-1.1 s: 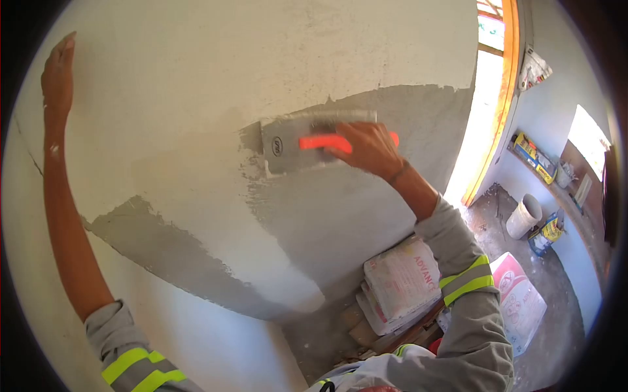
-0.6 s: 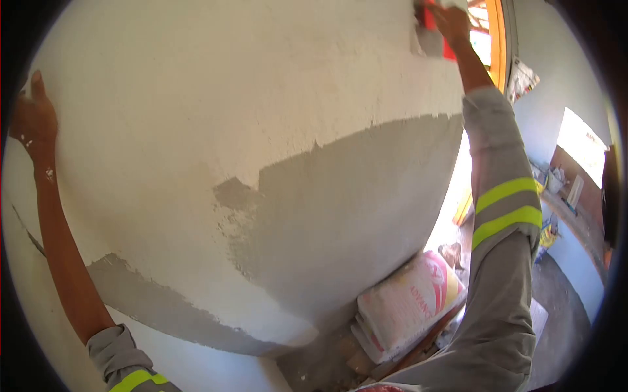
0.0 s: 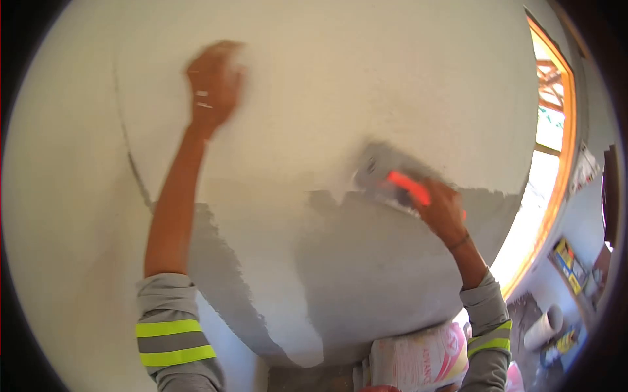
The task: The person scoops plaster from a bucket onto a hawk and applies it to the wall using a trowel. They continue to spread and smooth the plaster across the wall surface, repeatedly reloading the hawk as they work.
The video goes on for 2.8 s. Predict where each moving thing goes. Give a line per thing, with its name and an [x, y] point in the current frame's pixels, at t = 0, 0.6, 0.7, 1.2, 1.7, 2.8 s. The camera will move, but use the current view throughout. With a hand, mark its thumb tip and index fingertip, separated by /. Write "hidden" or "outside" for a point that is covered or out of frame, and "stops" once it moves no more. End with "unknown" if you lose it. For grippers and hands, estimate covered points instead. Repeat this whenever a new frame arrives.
steel trowel with orange handle: [404, 183] [393, 114] [381, 189] [495, 104] [375, 275] outside
left hand: [242, 67]/[241, 45] [311, 74]/[333, 59] [309, 72]/[326, 61] [325, 55]/[324, 46] [331, 54]/[327, 45] outside
right hand: [412, 191]/[421, 177] [409, 132]/[419, 126] [386, 200]/[394, 181] [494, 74]/[490, 81] [376, 285]/[382, 278] outside

